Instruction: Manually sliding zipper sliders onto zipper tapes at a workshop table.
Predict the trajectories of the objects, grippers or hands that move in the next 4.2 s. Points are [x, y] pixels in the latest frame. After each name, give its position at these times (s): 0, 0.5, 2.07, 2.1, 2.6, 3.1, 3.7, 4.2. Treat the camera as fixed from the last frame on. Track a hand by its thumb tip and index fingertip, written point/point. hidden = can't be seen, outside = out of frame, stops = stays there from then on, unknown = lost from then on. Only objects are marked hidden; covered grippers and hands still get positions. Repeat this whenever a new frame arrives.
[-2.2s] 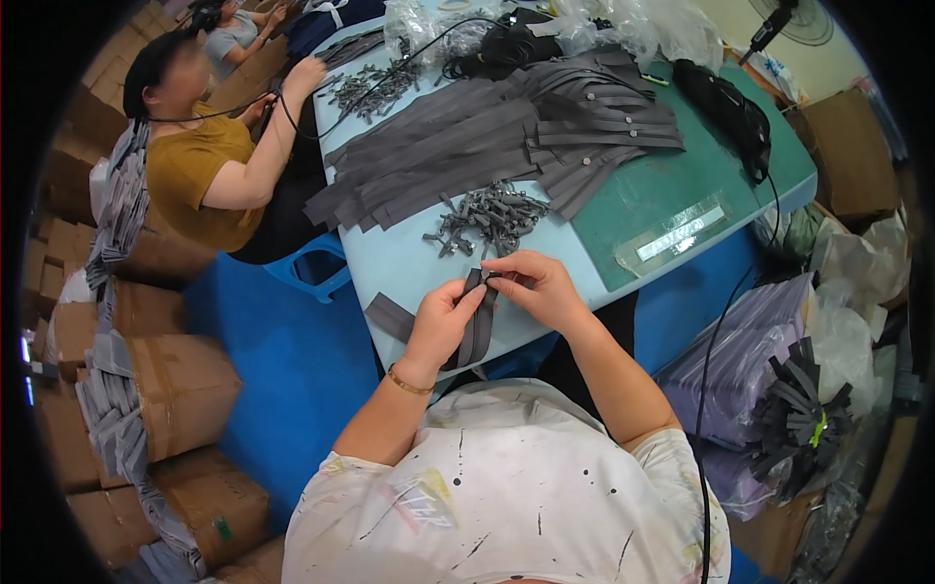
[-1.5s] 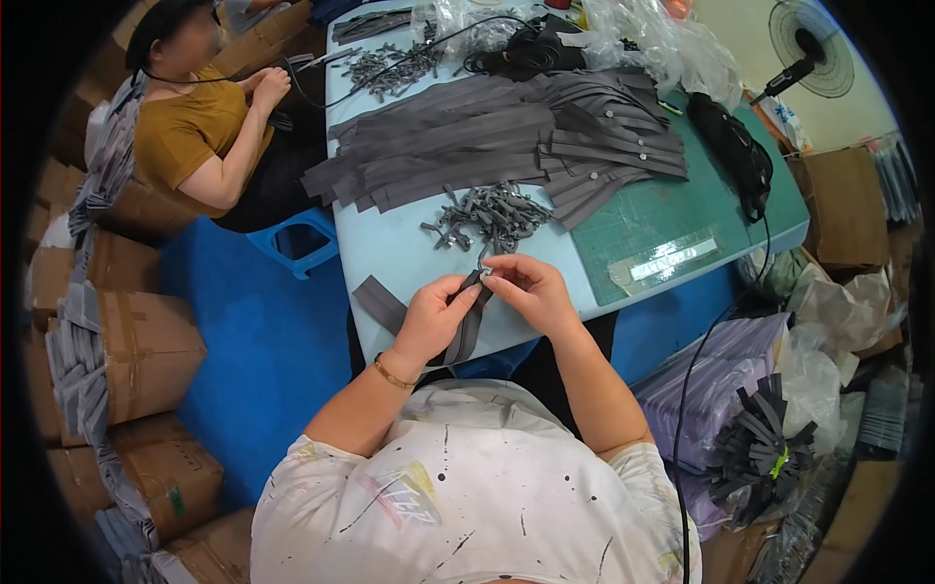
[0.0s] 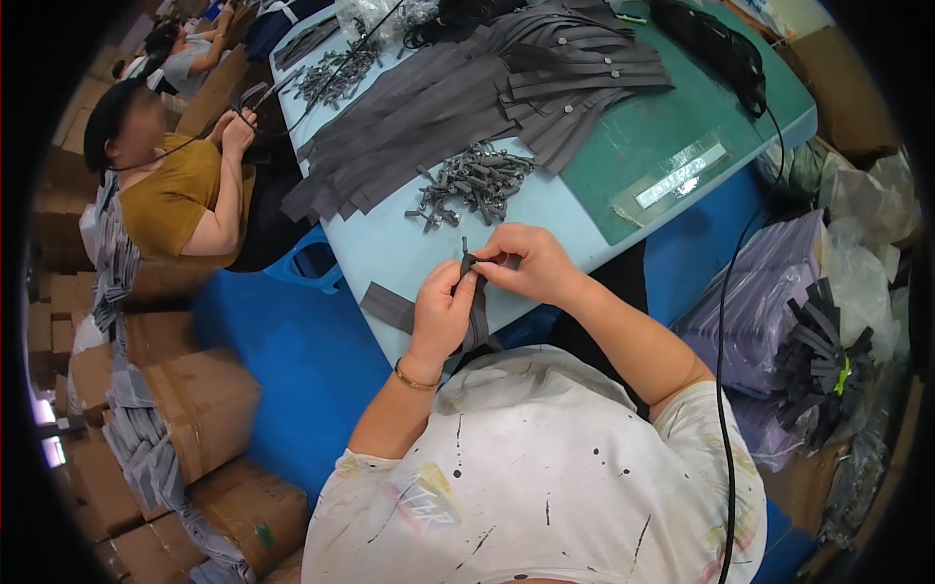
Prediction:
grey zipper tape: [473, 333] [466, 327] [480, 295] [480, 295] [477, 313] [472, 313] stops
grey zipper slider: [470, 258] [470, 253] [495, 237] [496, 233] [481, 225] [477, 224] [475, 229] [476, 233]
left hand: [476, 275]/[479, 275] [469, 271]/[475, 272] [481, 273]/[472, 244] [481, 275]/[471, 243] [481, 252]/[481, 234] [471, 239]/[474, 230] stops
right hand: [481, 266]/[483, 259] [479, 257]/[479, 252] [490, 253]/[488, 239] [490, 247]/[488, 234] [485, 235]/[483, 225] [490, 229]/[484, 216] [486, 236]/[480, 225] [484, 246]/[479, 231]

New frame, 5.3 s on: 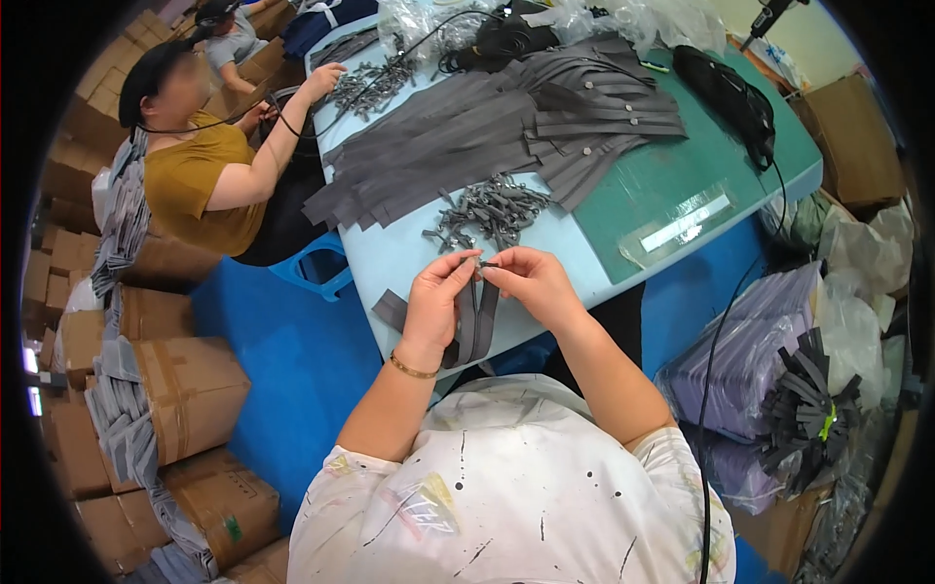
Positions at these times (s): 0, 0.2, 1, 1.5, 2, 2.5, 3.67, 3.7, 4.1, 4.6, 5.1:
grey zipper slider: [479, 264] [481, 267] [488, 270] [490, 272] [490, 269] [493, 269] [495, 274] [494, 274] [492, 274] stops
left hand: [470, 263]/[478, 252] [470, 266]/[480, 254] [483, 282]/[486, 265] [480, 280]/[483, 271] [480, 280]/[484, 269] [490, 289]/[496, 288] [492, 291]/[498, 296] [492, 292]/[499, 297] [491, 293]/[493, 301] [492, 298]/[494, 298] [488, 292]/[494, 291]
right hand: [490, 270]/[489, 267] [484, 276]/[489, 276] [492, 283]/[494, 269] [496, 284]/[491, 266] [496, 282]/[492, 263] [499, 280]/[494, 263] [502, 283]/[495, 267] [502, 283]/[495, 268] [499, 280]/[496, 271] [498, 289]/[497, 280] [496, 287]/[496, 279]

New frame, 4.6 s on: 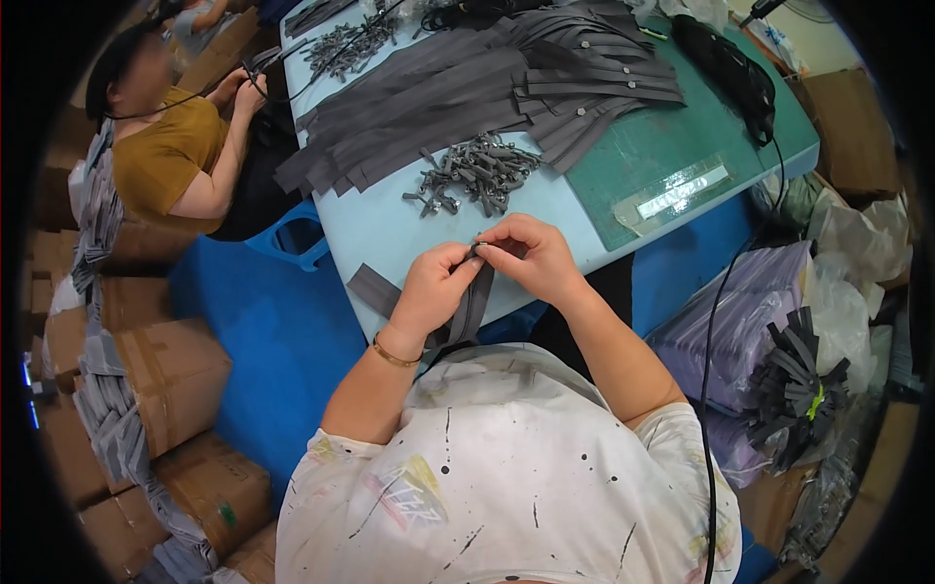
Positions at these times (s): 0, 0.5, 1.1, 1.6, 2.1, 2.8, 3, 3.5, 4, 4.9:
left hand: [478, 263]/[480, 262] [474, 256]/[480, 255] [476, 261]/[485, 263] [473, 255]/[480, 261] [491, 251]/[494, 245] [488, 104]/[467, 59] [413, 159]/[400, 143] [384, 181]/[383, 173] [412, 209]/[405, 203] [347, 161]/[338, 152]
right hand: [484, 253]/[483, 244] [483, 252]/[482, 243] [483, 248]/[484, 237] [480, 244]/[480, 234] [496, 258]/[489, 241] [687, 91]/[693, 90] [581, 157]/[580, 141] [528, 209]/[523, 197] [508, 219]/[503, 204] [495, 219]/[493, 209]

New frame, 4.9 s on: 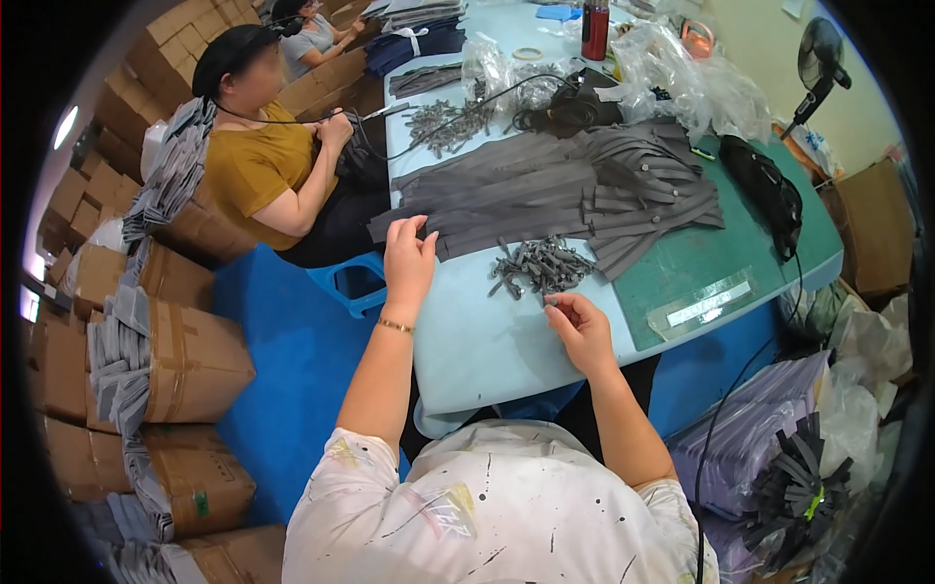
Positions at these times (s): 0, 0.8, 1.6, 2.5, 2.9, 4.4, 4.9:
grey zipper tape: hidden [468, 243] [462, 335] [509, 363] [501, 376] [466, 344] [480, 368]
grey zipper slider: [549, 301] [531, 326] [500, 387] [540, 302] [543, 303] [570, 424] [518, 290]
left hand: [433, 232]/[427, 222] [462, 286]/[463, 281] [440, 280]/[454, 275] [518, 312]/[525, 314] [518, 327]/[524, 318] [419, 289]/[415, 280] [493, 324]/[495, 303]
right hand: [548, 312]/[548, 303] [529, 330]/[517, 330] [506, 394]/[500, 397] [538, 309]/[541, 302] [541, 307]/[541, 306] [571, 417]/[567, 413] [527, 304]/[525, 295]

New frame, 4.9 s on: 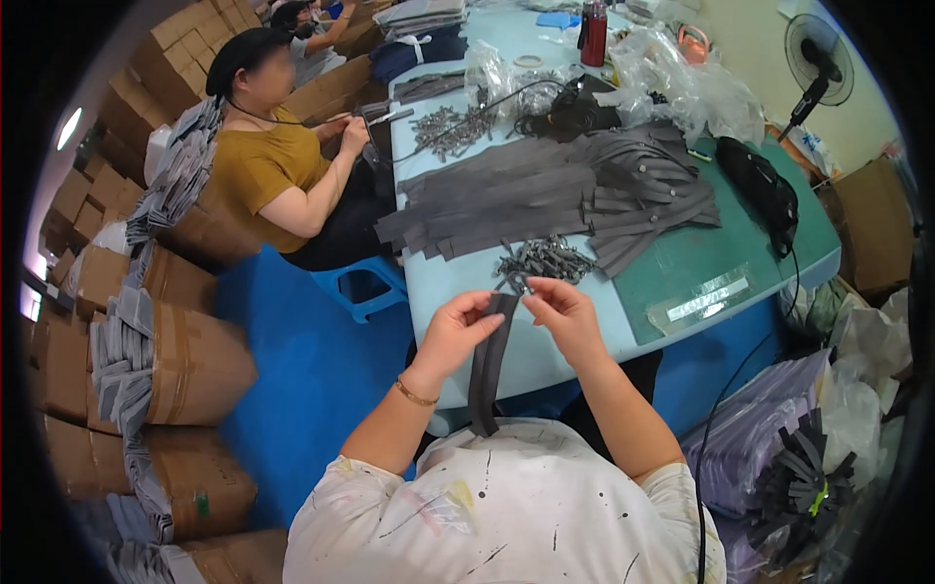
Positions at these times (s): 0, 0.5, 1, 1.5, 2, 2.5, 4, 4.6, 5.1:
grey zipper tape: [486, 362] [493, 373] [522, 344] [524, 344] [528, 350] [535, 349] [529, 355] [529, 358] [532, 347]
grey zipper slider: [523, 286] [535, 294] [549, 282] [550, 282] [544, 290] [543, 294] [551, 305] [552, 306] [540, 287]
left hand: [498, 320]/[500, 299] [519, 311]/[523, 299] [532, 277]/[539, 286] [537, 296]/[542, 295] [538, 298]/[541, 295] [537, 299]/[540, 293] [539, 312]/[548, 311] [539, 311]/[550, 311] [531, 297]/[538, 276]
right hand: [531, 299]/[530, 291] [534, 300]/[533, 302] [557, 283]/[554, 281] [565, 281]/[558, 275] [554, 299]/[550, 287] [552, 304]/[549, 292] [563, 303]/[550, 305] [564, 304]/[550, 305] [556, 307]/[574, 279]

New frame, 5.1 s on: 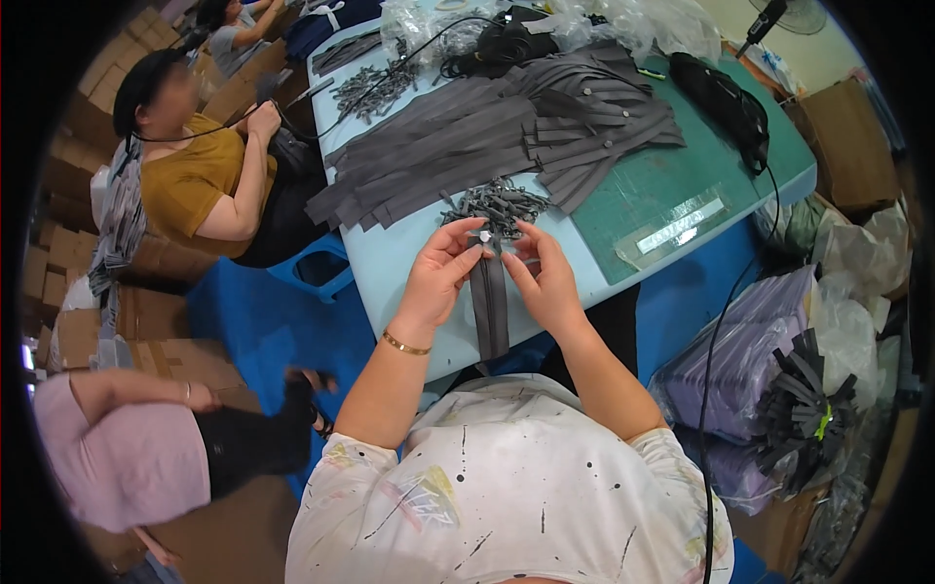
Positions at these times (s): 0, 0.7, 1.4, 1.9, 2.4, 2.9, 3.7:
grey zipper tape: [489, 304] [435, 272] [465, 316] stops
grey zipper slider: [485, 237] [458, 203] [486, 229] [485, 233] [489, 245] [492, 242] [500, 243]
left hand: [477, 250]/[480, 225] [443, 205]/[454, 186] [482, 240]/[488, 225] [473, 236]/[482, 220] [475, 246]/[488, 234] [484, 249]/[487, 240] [492, 250]/[496, 247]
right hand: [508, 255]/[523, 220] [468, 231]/[464, 216] [504, 239]/[502, 237] [492, 250]/[489, 250] [498, 254]/[497, 258] [505, 253]/[507, 244] [508, 257]/[504, 236]

